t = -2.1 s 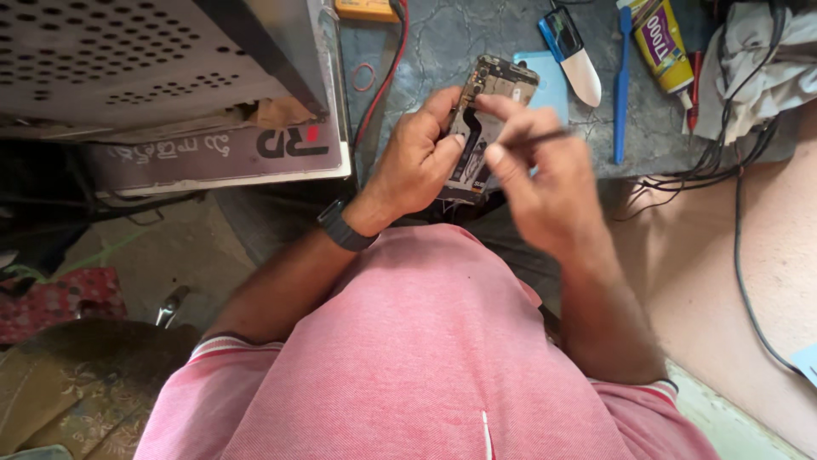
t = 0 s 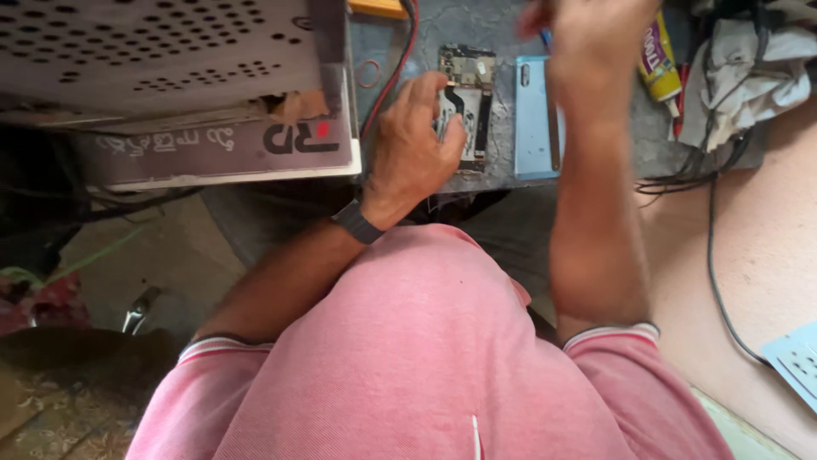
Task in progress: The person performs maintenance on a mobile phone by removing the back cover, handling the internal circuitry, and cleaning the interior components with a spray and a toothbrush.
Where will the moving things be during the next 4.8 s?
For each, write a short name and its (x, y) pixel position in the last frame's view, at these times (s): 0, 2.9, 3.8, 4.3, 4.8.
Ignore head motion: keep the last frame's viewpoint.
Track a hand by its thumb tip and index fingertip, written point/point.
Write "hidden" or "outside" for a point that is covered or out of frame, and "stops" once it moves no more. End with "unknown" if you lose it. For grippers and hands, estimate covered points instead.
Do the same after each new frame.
opened smartphone with exposed circuitry: (465, 110) (472, 106) (478, 103) (479, 129) (466, 134)
green spray bottle: hidden hidden (592, 136) (539, 218) (525, 197)
left hand: (456, 117)/(444, 77) (478, 120)/(454, 75) (480, 120)/(455, 86) (477, 119)/(496, 99) (437, 97)/(500, 105)

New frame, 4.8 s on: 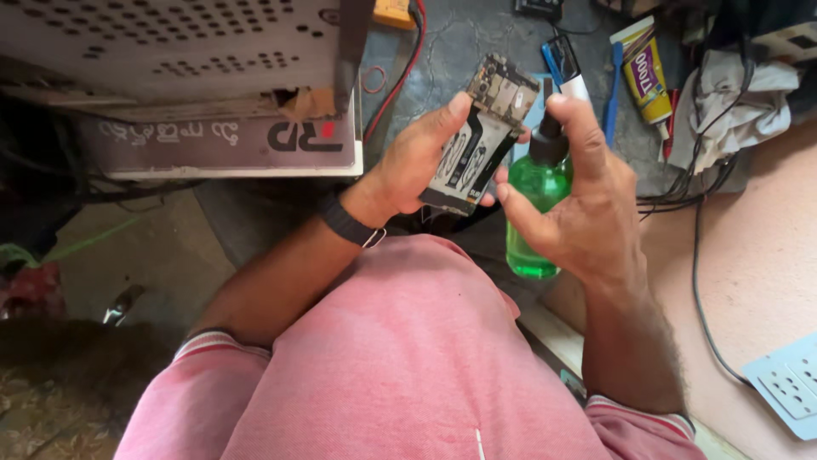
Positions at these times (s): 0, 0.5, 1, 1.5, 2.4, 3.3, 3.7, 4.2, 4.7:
opened smartphone with exposed circuitry: (480, 135) (483, 142) (486, 146) (484, 143) (486, 145) (476, 135) (476, 138) (459, 135) (473, 133)
green spray bottle: (540, 199) (546, 202) (567, 202) (572, 216) (558, 214) (539, 231) (543, 217) hidden hidden
left hand: (455, 96)/(515, 109) (459, 102)/(518, 116) (460, 109)/(520, 124) (451, 94)/(521, 114) (463, 106)/(518, 123) (439, 89)/(505, 102) (449, 97)/(506, 109) (436, 97)/(482, 106) (469, 114)/(495, 107)
right hand: (502, 185)/(554, 106) (504, 185)/(568, 111) (533, 188)/(603, 112) (539, 200)/(611, 135) (526, 199)/(591, 126) (506, 226)/(562, 150) (506, 209)/(576, 134) unknown

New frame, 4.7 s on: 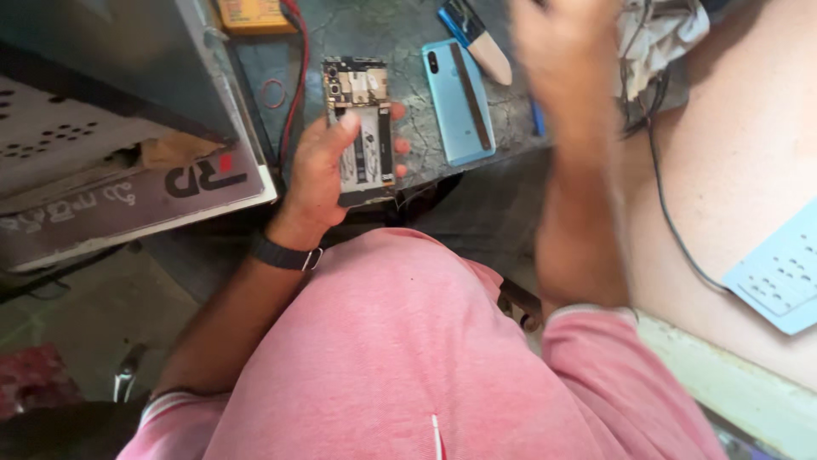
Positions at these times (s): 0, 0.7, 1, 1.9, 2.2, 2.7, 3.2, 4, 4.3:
opened smartphone with exposed circuitry: (361, 130) (373, 131) (377, 136) (383, 143) (381, 145) (385, 150) (391, 154) (394, 149) (387, 144)
blue toothbrush: (537, 115) (415, 133) (402, 132) (412, 122) (426, 121) (420, 100) (396, 117) (381, 128) (418, 81)
left hand: (346, 114)/(379, 96) (373, 151)/(380, 87) (376, 141)/(384, 102) (381, 146)/(398, 101) (376, 147)/(393, 104) (381, 138)/(400, 103) (380, 145)/(399, 114) (373, 130)/(394, 122) (367, 126)/(386, 87)
right hand: (525, 16)/(541, 9) (457, 139)/(435, 104) (438, 141)/(407, 120) (431, 129)/(419, 110) (438, 136)/(432, 117) (407, 147)/(407, 111) (392, 133)/(393, 124) (385, 137)/(383, 127) (432, 136)/(436, 90)

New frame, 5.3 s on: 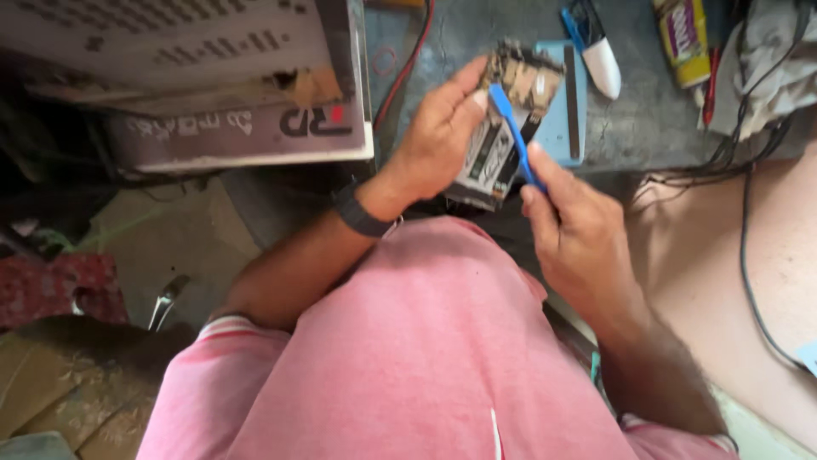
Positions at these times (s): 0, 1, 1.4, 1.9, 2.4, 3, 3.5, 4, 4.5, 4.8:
blue toothbrush: (521, 149) (533, 142) (527, 147) (548, 129) (552, 115) (550, 115) (541, 125) (567, 109) (569, 113) (595, 109)
right hand: (533, 189)/(538, 146) (538, 177)/(544, 136) (539, 176)/(544, 136) (549, 163)/(553, 122) (551, 153)/(554, 109) (553, 152)/(557, 111) (566, 154)/(561, 110) (573, 144)/(571, 104) (595, 143)/(590, 106) (603, 137)/(602, 102)

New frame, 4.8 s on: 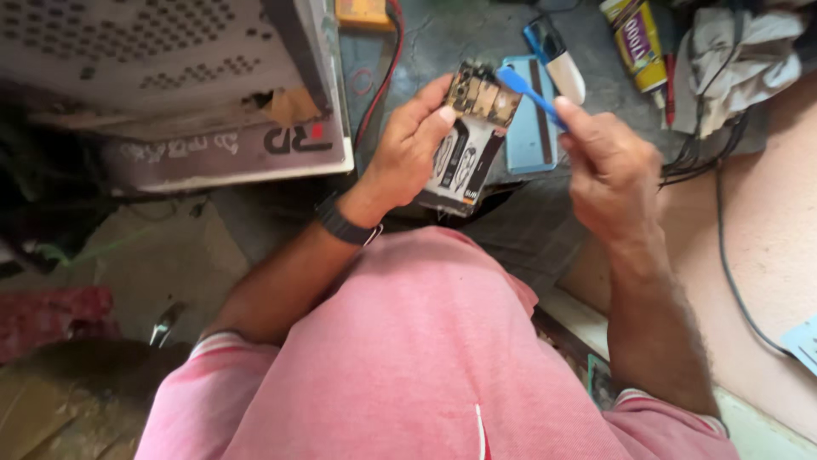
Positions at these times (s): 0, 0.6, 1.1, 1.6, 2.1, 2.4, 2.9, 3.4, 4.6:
opened smartphone with exposed circuitry: (466, 138) (465, 139) (468, 134) (465, 137) (454, 133) (457, 132) (456, 132) (454, 133) (452, 125)
blue toothbrush: (553, 112) (547, 123) (557, 110) (494, 133) (514, 122) (517, 175) (518, 168) (513, 168) (523, 154)
left hand: (449, 113)/(468, 80) (445, 115)/(463, 81) (447, 107)/(472, 75) (485, 130)/(468, 82) (477, 132)/(457, 80) (471, 128)/(452, 83) (464, 136)/(430, 47) (464, 138)/(466, 130) (462, 126)/(464, 122)
right hand: (564, 138)/(557, 106) (559, 147)/(547, 115) (536, 146)/(547, 109) (482, 143)/(499, 147) (526, 167)/(532, 128) (531, 203)/(527, 176) (528, 197)/(530, 169) (524, 199)/(525, 168) (534, 178)/(532, 155)

